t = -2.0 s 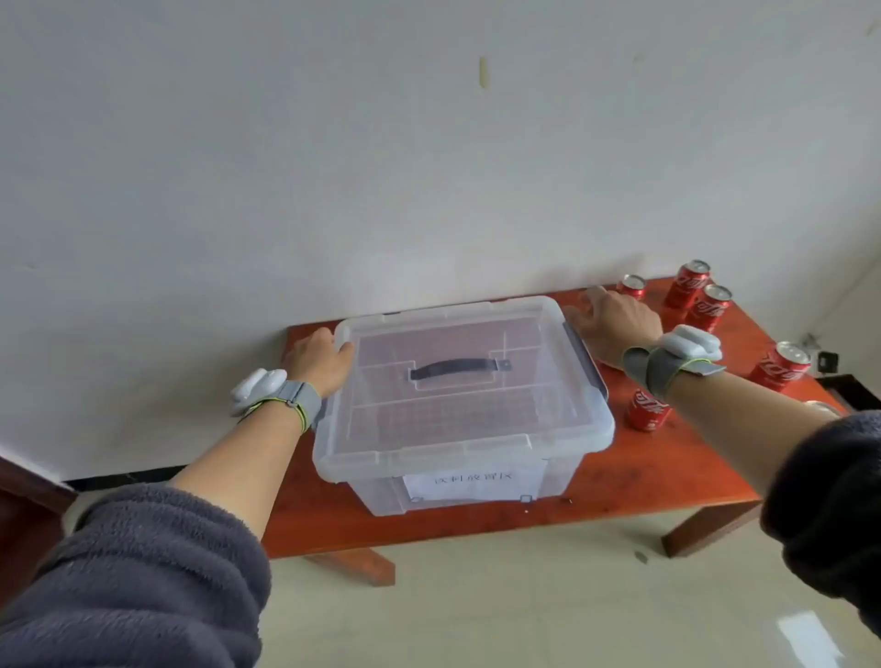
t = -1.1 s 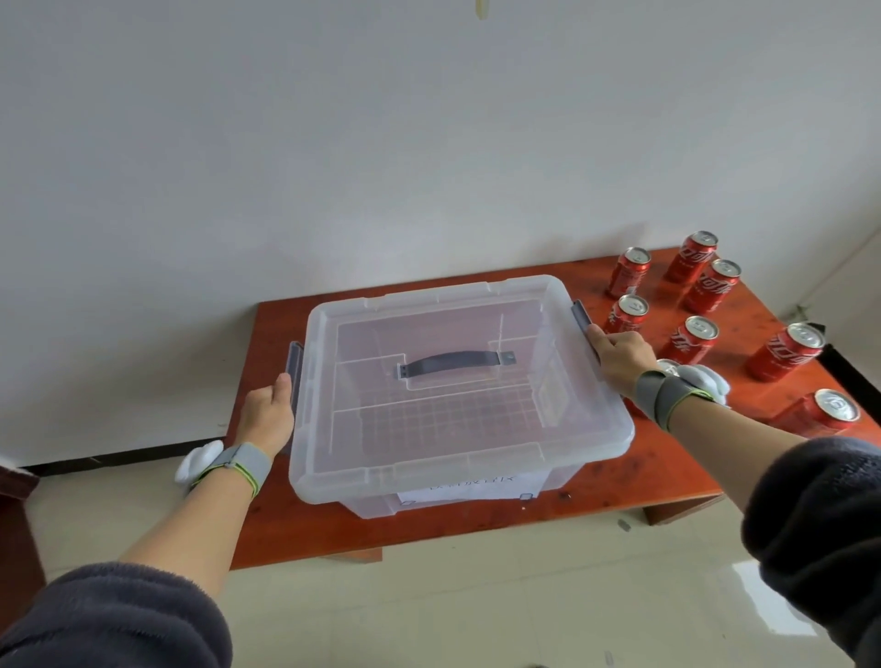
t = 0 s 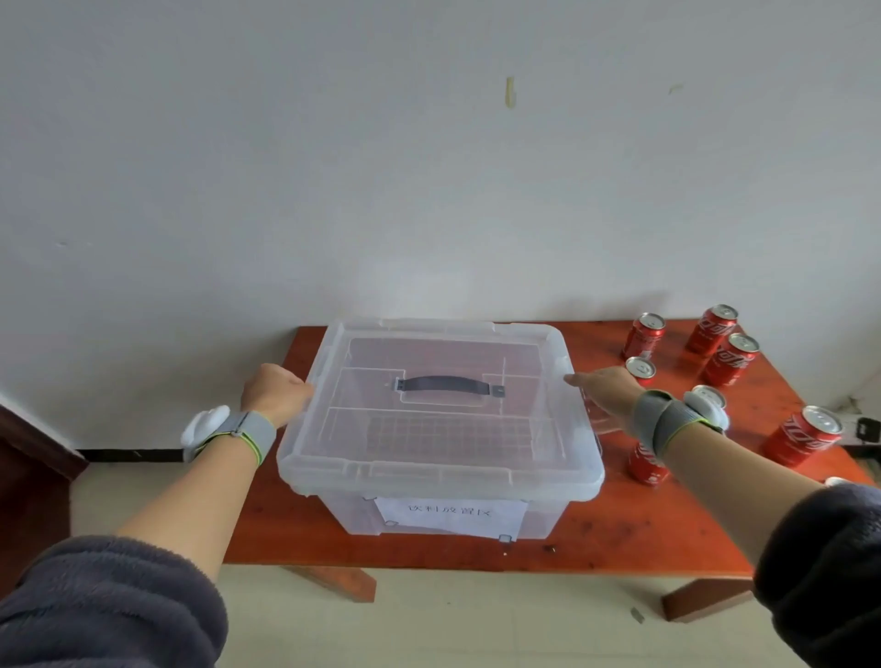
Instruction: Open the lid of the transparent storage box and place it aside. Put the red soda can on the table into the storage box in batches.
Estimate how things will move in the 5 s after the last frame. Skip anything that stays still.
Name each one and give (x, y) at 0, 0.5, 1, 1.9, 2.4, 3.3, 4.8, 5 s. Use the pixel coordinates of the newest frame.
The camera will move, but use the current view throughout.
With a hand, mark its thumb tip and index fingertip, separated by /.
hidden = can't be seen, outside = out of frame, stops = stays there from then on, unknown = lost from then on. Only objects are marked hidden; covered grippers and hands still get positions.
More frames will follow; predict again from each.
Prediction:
transparent box lid with handle: (443, 399) (443, 297) (439, 289) stops
red soda can: (648, 464) (648, 464) (648, 464) (648, 464) (648, 464) (659, 458) (397, 393) (387, 412)
red soda can: (836, 482) (836, 482) (836, 482) (836, 482) (836, 482) (815, 504) (472, 389) (461, 409)
left hand: (306, 393)/(309, 402) (319, 280)/(321, 282) (342, 254)/(350, 259) (390, 244)/(393, 247) (602, 298)/(600, 300) (667, 463)/(678, 437) (408, 391)/(399, 370) (395, 411)/(389, 391)
right hand: (565, 378)/(572, 395) (556, 249)/(556, 276) (539, 246)/(534, 273) (535, 246)/(537, 255) (678, 323)/(684, 325) (818, 513)/(815, 476) (464, 395)/(470, 360) (457, 414)/(461, 385)

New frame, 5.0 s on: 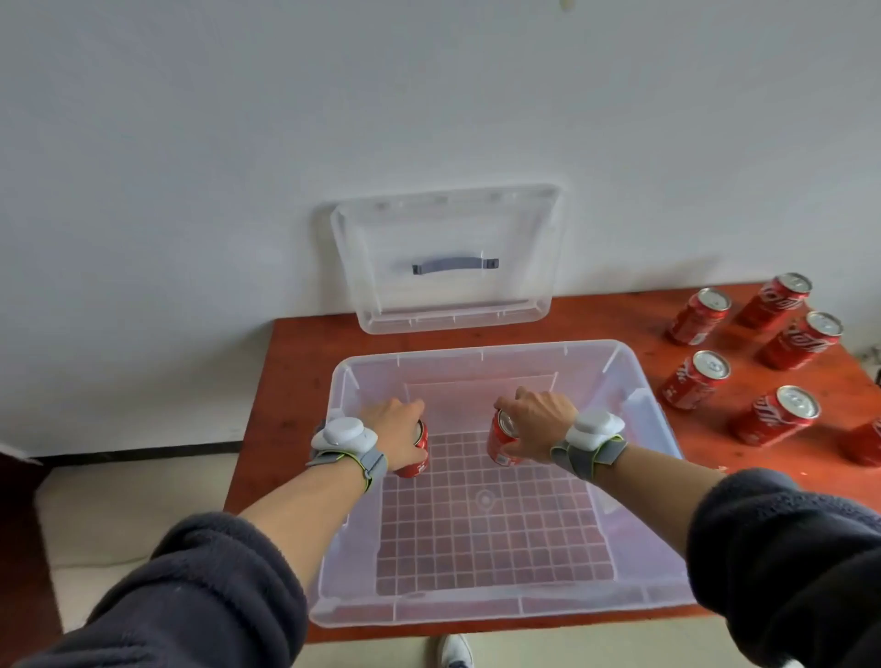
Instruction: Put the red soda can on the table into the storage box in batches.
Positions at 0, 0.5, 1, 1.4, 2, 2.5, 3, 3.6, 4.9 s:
red soda can: (504, 437) (508, 438) (521, 431) stops
red soda can: (775, 415) (775, 415) (775, 415) (775, 415) (788, 415) (772, 421) (794, 376) (600, 398) (470, 440)
red soda can: (864, 442) (864, 442) (864, 442) (872, 439) outside (863, 440) (878, 395) (722, 386) (565, 436)
left hand: (424, 451)/(412, 421) (432, 454)/(421, 424) (509, 376)/(496, 371) (765, 369)/(746, 358) (816, 411)/(819, 377) (800, 428)/(797, 401) (860, 370)/(815, 342) (650, 388)/(604, 368) (478, 424)/(467, 406)
right hand: (502, 447)/(501, 404) (505, 448)/(509, 412) (582, 397)/(577, 366) (870, 405)/(858, 368) outside outside outside (772, 404)/(751, 333) (571, 395)/(563, 397)

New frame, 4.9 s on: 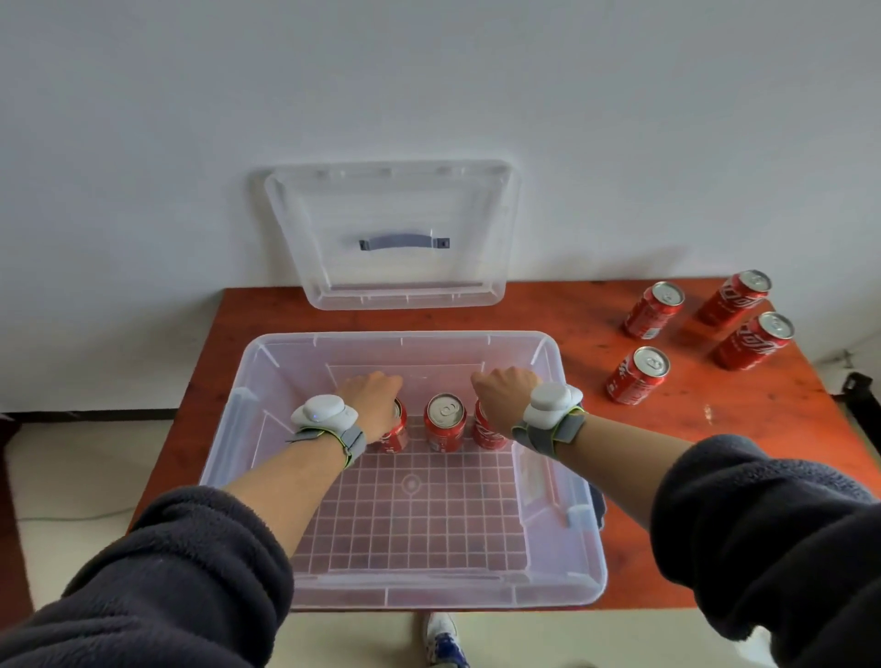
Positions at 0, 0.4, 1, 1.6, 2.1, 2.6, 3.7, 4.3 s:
red soda can: (637, 375) (637, 375) (637, 375) (647, 378) (674, 361) (665, 360) (313, 474) (315, 477)
red soda can: (753, 340) (753, 340) (753, 340) (745, 341) (759, 349) (759, 343) (409, 458) (407, 459)
left hand: (398, 410)/(391, 392) (495, 339)/(489, 333) (694, 384)/(685, 350) (659, 392)/(648, 362) (690, 365)/(662, 338) (670, 335)/(616, 312) (325, 484)/(317, 432) (317, 469)/(324, 428)
right hand: (495, 387)/(489, 388) (581, 375)/(574, 349) (798, 374)/(792, 345) (754, 349)/(752, 319) (758, 357)/(761, 321) (757, 345)/(756, 280) (399, 476)/(407, 424) (403, 472)/(410, 431)

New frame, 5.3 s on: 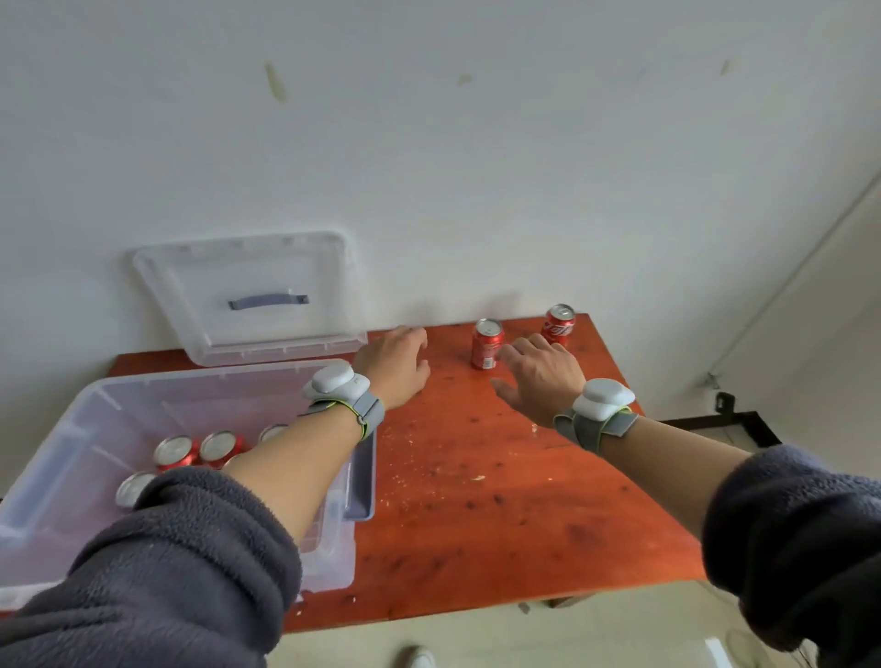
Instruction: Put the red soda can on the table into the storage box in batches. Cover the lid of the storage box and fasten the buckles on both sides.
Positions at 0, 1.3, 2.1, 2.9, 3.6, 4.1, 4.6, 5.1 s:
red soda can: (486, 344) (489, 347) (392, 332) (165, 503) (206, 504) (191, 501) stops
red soda can: (557, 325) (550, 334) (466, 330) (261, 464) (293, 485) (302, 480) stops
left hand: (426, 357)/(422, 343) (493, 345)/(495, 330) (403, 315)/(382, 297) (174, 504)/(177, 460) (198, 522)/(211, 467) (167, 414)/(166, 409) (138, 328)/(125, 318) (164, 289)/(145, 284)
right hand: (491, 380)/(499, 355) (549, 336)/(554, 311) (456, 322)/(473, 294) (236, 476)/(257, 428) (292, 487)/(289, 461) (265, 391)/(274, 380) (330, 306)/(346, 298) (342, 281)/(354, 281)

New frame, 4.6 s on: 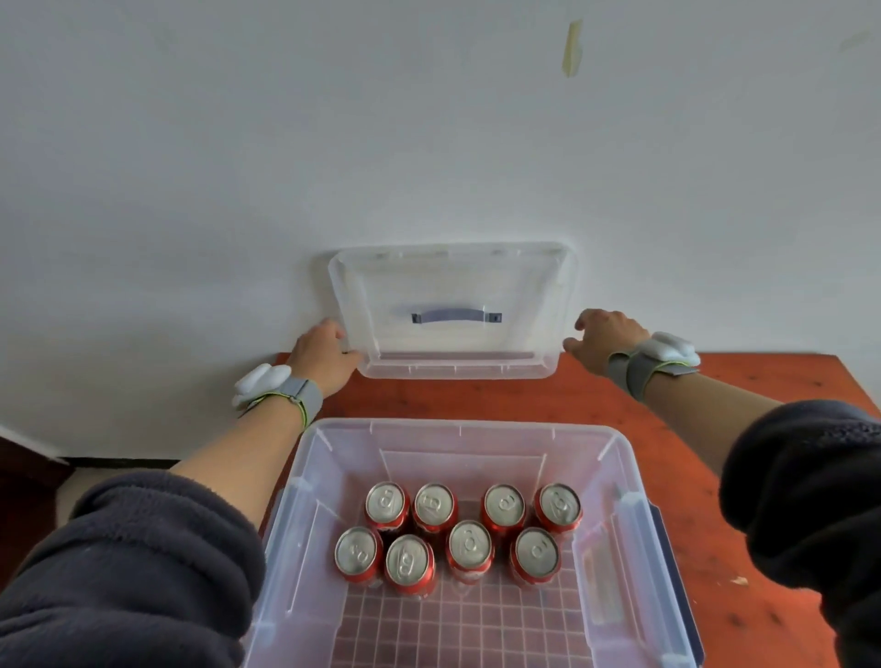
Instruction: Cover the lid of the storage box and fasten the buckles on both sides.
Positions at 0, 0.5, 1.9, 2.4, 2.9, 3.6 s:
transparent box lid with handle: (454, 311) (454, 313) (468, 484) (460, 557) (465, 543) (460, 549)
gray box buckle: (242, 581) (242, 581) (242, 581) (242, 581) (242, 581) (255, 536)
gray box buckle: (674, 581) (674, 581) (674, 581) (674, 581) (674, 581) (661, 520)
left hand: (358, 353)/(340, 337) (361, 297)/(335, 288) (278, 474)/(249, 462) (275, 572)/(250, 568) (297, 535)/(253, 532) (290, 531)/(260, 537)
right hand: (567, 340)/(580, 329) (553, 300)/(563, 299) (681, 499)/(694, 506) (651, 606)/(691, 629) (633, 586)/(687, 562) (653, 575)/(683, 600)

